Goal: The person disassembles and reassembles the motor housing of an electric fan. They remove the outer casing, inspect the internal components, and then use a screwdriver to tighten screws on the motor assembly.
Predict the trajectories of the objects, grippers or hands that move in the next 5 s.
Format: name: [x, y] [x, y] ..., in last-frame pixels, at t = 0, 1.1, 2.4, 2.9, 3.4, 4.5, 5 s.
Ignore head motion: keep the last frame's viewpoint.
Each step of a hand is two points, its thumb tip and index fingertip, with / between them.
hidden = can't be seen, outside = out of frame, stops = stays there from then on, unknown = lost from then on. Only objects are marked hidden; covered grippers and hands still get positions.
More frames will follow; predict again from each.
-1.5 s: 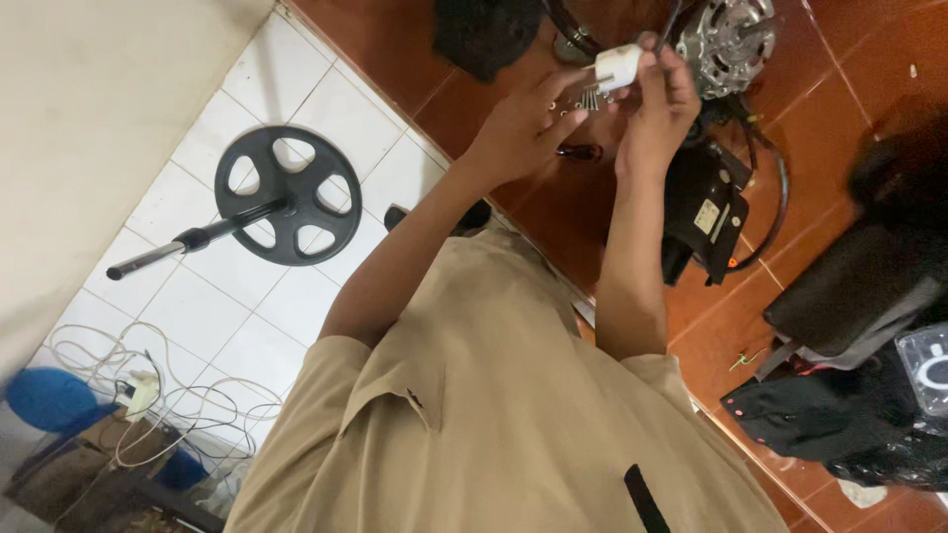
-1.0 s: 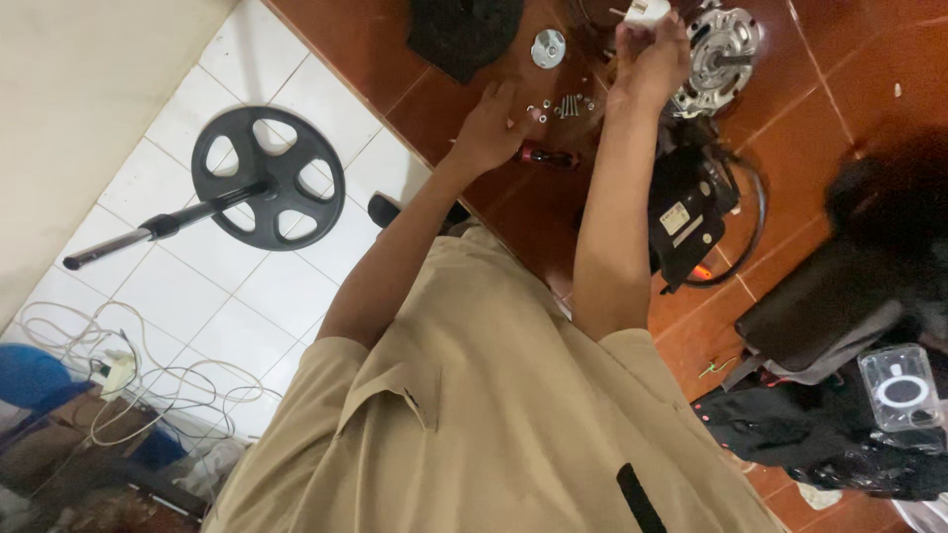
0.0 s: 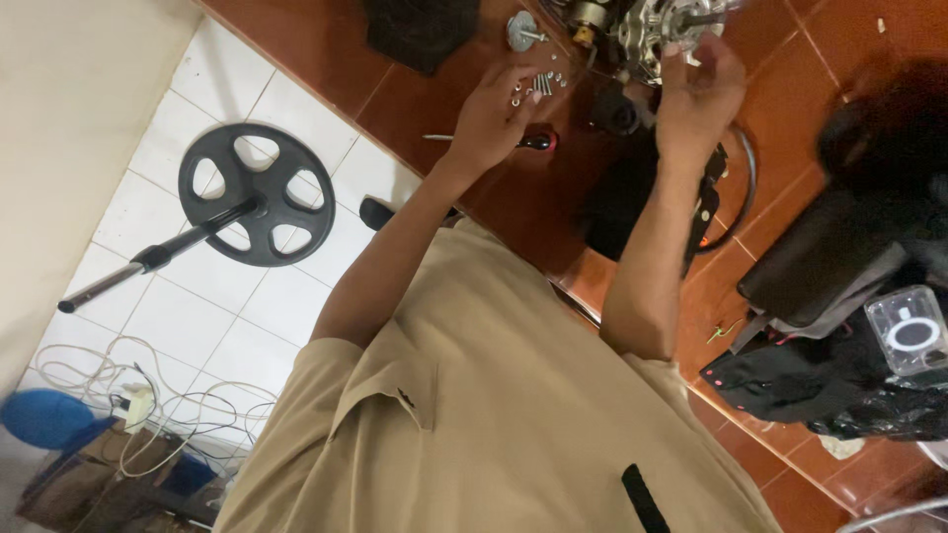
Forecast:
silver metal fan motor: [670, 33] [653, 38] [711, 67] [716, 87] [680, 91] [687, 92] [691, 86]
left hand: [537, 94]/[535, 69] [606, 83]/[599, 51] [621, 95]/[616, 34] [630, 122]/[647, 24] [623, 118]/[626, 19] [649, 108]/[634, 37] [656, 83]/[628, 34]
right hand: [670, 41]/[693, 27] [628, 50]/[716, 27] [650, 123]/[752, 56] [648, 150]/[725, 68] [655, 126]/[650, 101] [681, 117]/[655, 93] [704, 99]/[659, 73]

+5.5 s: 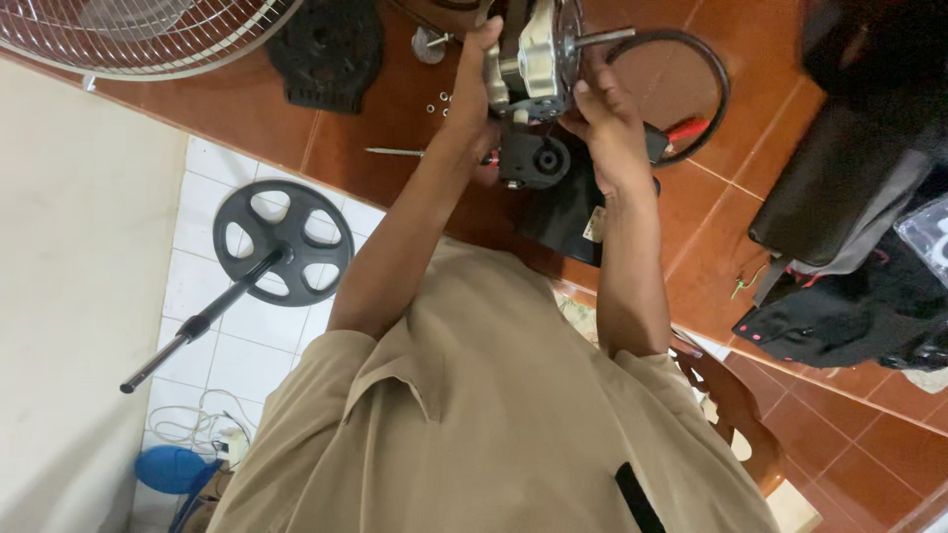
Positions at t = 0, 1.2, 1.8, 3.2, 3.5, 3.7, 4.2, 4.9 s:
silver metal fan motor: [530, 56] [467, 122] [405, 177] [314, 180] [296, 178] [273, 175] [248, 190] [243, 201]
screwdriver with red and black handle: [419, 152] [419, 152] [337, 195] [253, 300] [226, 324] [172, 356] [179, 352] [151, 415]
left hand: [490, 31]/[537, 43] [392, 117]/[450, 96] [345, 197]/[373, 167] [269, 213]/[299, 169] [253, 211]/[286, 165] [236, 213]/[266, 162] [214, 220]/[260, 174] [212, 239]/[251, 187]
right hand: [580, 84]/[583, 46] [529, 142]/[542, 109] [479, 137]/[481, 117] [412, 155]/[408, 130] [401, 178]/[398, 158] [357, 200]/[364, 191] [350, 212]/[351, 208] [369, 241]/[356, 222]

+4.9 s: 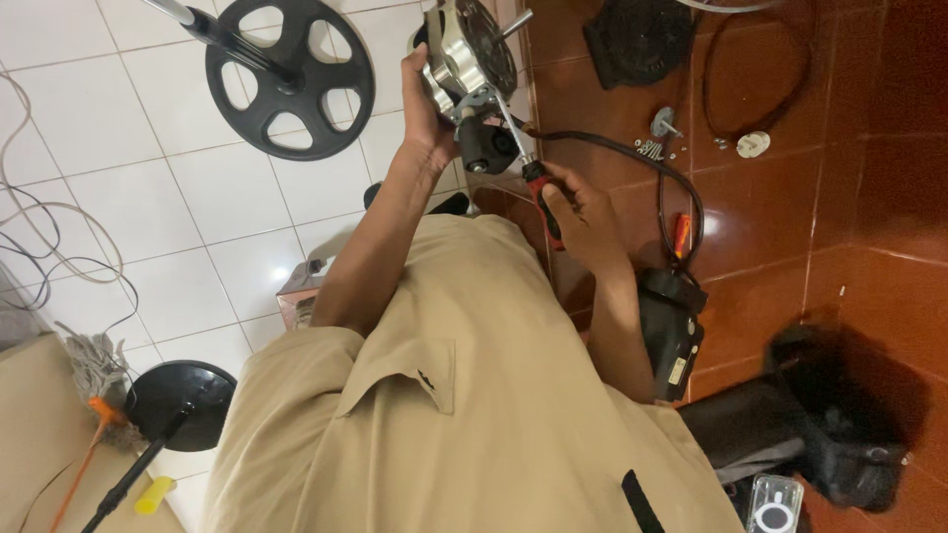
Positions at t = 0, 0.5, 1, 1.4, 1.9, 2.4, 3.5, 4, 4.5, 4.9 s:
silver metal fan motor: [468, 56] [440, 61] [439, 59] [441, 59] [445, 58] [450, 57] [521, 50] [533, 57] [529, 56] [537, 54]
screwdriver with red and black handle: [533, 170] [507, 167] [508, 170] [511, 171] [514, 172] [517, 177] [562, 181] [566, 174] [573, 169] [571, 168]
left hand: [418, 49]/[474, 54] [392, 55]/[446, 53] [392, 55]/[446, 56] [393, 54]/[448, 58] [399, 58]/[444, 57] [410, 64]/[451, 58] [508, 51]/[487, 29] [529, 52]/[490, 38] [529, 51]/[490, 33] [537, 48]/[488, 33]
right hand: [547, 189]/[539, 166] [522, 182]/[514, 163] [522, 187]/[516, 169] [524, 189]/[518, 169] [524, 190]/[522, 169] [528, 191]/[520, 198] [573, 184]/[558, 202] [567, 182]/[552, 197] [567, 172]/[577, 191] [580, 180]/[565, 190]

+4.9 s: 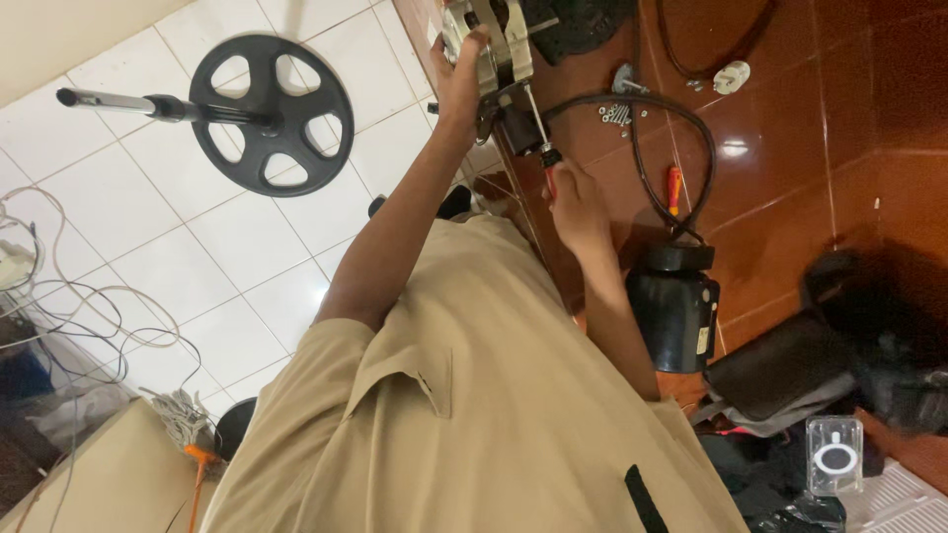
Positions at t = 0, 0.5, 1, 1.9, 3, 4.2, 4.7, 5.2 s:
silver metal fan motor: [490, 44] [489, 48] [487, 47] [488, 50] [486, 53] [479, 50] [408, 85] [335, 97]
screwdriver with red and black handle: [550, 155] [547, 167] [548, 162] [546, 171] [540, 169] [537, 168] [496, 168] [427, 150]
left hand: [484, 42]/[438, 35] [481, 47]/[446, 34] [474, 40]/[452, 29] [479, 46]/[446, 31] [482, 46]/[437, 26] [463, 47]/[446, 37] [365, 94]/[408, 72] [286, 113]/[336, 80]
right hand: [560, 167]/[549, 180] [567, 170]/[537, 179] [545, 173]/[561, 168] [552, 163]/[543, 165] [527, 174]/[539, 151] [533, 164]/[528, 165] [499, 177]/[490, 166] [442, 179]/[428, 141]

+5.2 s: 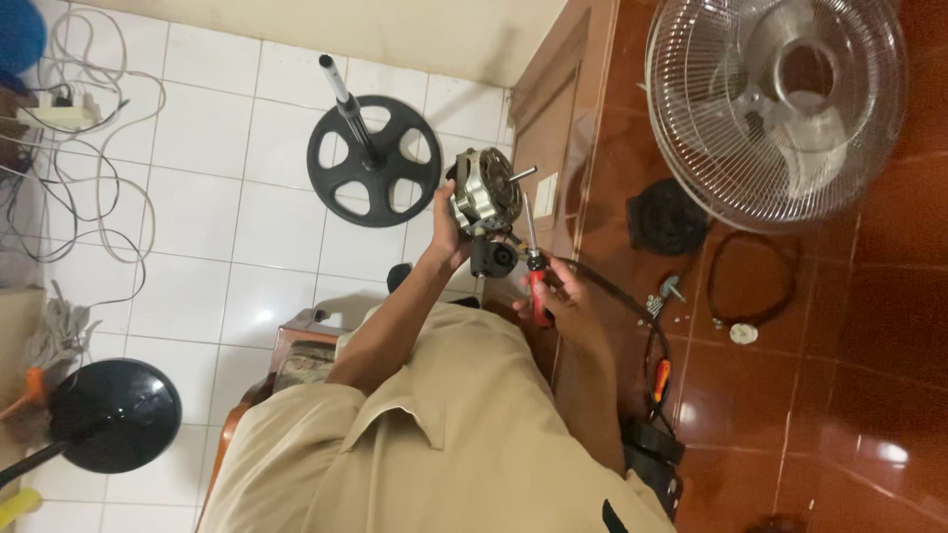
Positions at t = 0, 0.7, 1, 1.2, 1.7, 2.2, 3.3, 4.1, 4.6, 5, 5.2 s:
silver metal fan motor: [484, 191] [418, 187] [408, 187] [410, 186] [419, 187] [423, 185] [424, 178] [432, 172] [434, 169] [440, 171] [442, 173]
screwdriver with red and black handle: [535, 261] [473, 248] [472, 246] [464, 250] [472, 250] [469, 250] [483, 259] [485, 251] [491, 262] [495, 271] [493, 271]
left hand: [448, 181]/[489, 182] [383, 184]/[423, 176] [372, 185]/[411, 174] [373, 184]/[413, 175] [383, 185]/[421, 176] [389, 180]/[427, 178] [391, 173]/[428, 172] [404, 169]/[436, 171] [409, 170]/[429, 164] [419, 175]/[421, 157] [424, 178]/[420, 156]
right hand: [537, 285]/[535, 255] [490, 265]/[489, 250] [485, 263]/[488, 249] [478, 268]/[483, 252] [482, 269]/[487, 253] [479, 271]/[485, 255] [493, 279]/[498, 264] [485, 273]/[497, 255] [502, 267]/[498, 279] [510, 271]/[493, 281] [496, 276]/[498, 276]

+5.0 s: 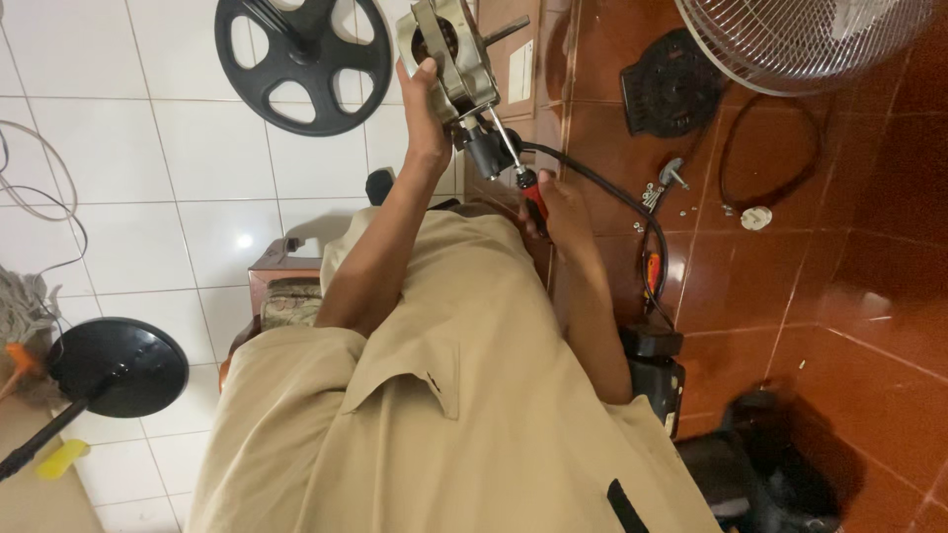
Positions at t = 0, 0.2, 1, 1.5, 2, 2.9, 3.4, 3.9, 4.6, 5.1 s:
silver metal fan motor: [449, 56] [452, 59] [472, 71] [487, 72] [502, 80] [499, 80] [505, 85] [505, 83] [502, 90] [499, 87]
screwdriver with red and black handle: [526, 178] [524, 178] [546, 202] [559, 167] [563, 161] [562, 167] [567, 164] [566, 163] stops
left hand: [426, 67]/[421, 39] [433, 70]/[420, 37] [460, 80]/[440, 36] [466, 84]/[449, 44] [479, 90]/[455, 51] [482, 91]/[458, 53] [489, 91]/[462, 53] [490, 93]/[472, 49] stops
right hand: [544, 176]/[524, 189] [529, 184]/[529, 182] [518, 195]/[522, 195] [533, 148]/[534, 147] [538, 143]/[534, 148] [534, 147]/[537, 154] [533, 147]/[534, 152] [536, 143]/[534, 152] [527, 147]/[530, 151] [534, 145]/[526, 149]

